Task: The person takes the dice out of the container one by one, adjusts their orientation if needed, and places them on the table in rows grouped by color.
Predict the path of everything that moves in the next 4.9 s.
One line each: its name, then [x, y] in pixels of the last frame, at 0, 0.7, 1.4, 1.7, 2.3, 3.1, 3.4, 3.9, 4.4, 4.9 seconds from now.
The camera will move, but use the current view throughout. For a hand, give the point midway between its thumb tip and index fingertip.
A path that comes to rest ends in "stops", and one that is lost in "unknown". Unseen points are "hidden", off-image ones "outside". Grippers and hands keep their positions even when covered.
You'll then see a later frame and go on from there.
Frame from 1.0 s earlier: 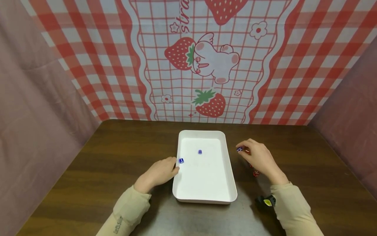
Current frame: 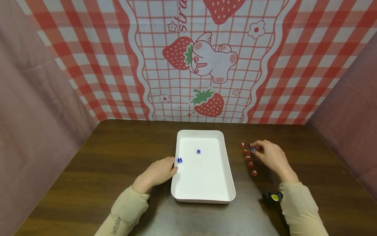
blue die: [253, 150] [255, 158] stops
right hand: [255, 149] [257, 156] [259, 151] [256, 147] [242, 148] [227, 139] [218, 138] [209, 138] [196, 143] [190, 152]

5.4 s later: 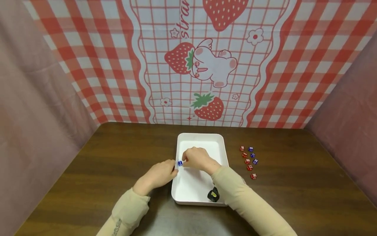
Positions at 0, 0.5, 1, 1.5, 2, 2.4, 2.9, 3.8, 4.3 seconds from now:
blue die: [180, 163] [180, 162] [182, 160] [187, 156] [195, 149] [203, 150] [210, 150] [228, 151] [236, 152]
right hand: [187, 162] [183, 163] [185, 162] [190, 156] [197, 149] [204, 150] [212, 150] [230, 152] [238, 151]

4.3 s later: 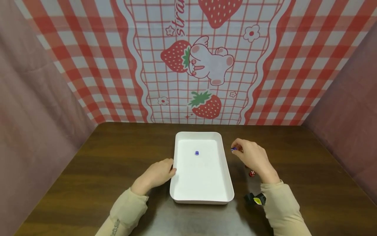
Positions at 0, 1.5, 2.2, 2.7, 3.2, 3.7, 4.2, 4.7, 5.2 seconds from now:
blue die: [234, 149] [256, 163] stops
right hand: [235, 149] [259, 162] [258, 163] [254, 157] [238, 148] [222, 139] [208, 139] [201, 145] [198, 150]

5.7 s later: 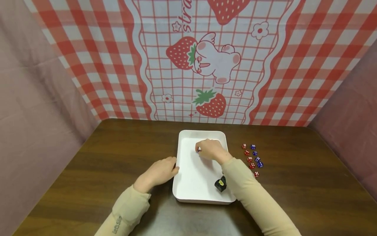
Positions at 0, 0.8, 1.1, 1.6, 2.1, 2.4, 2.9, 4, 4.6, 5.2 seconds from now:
blue die: [200, 151] [199, 152] [201, 151] [206, 150] [211, 149] [217, 145] [227, 147] [251, 158] [264, 168] [264, 172]
right hand: [201, 152] [202, 153] [203, 151] [208, 150] [212, 148] [218, 145] [229, 147] [252, 157] [265, 167] [267, 171]

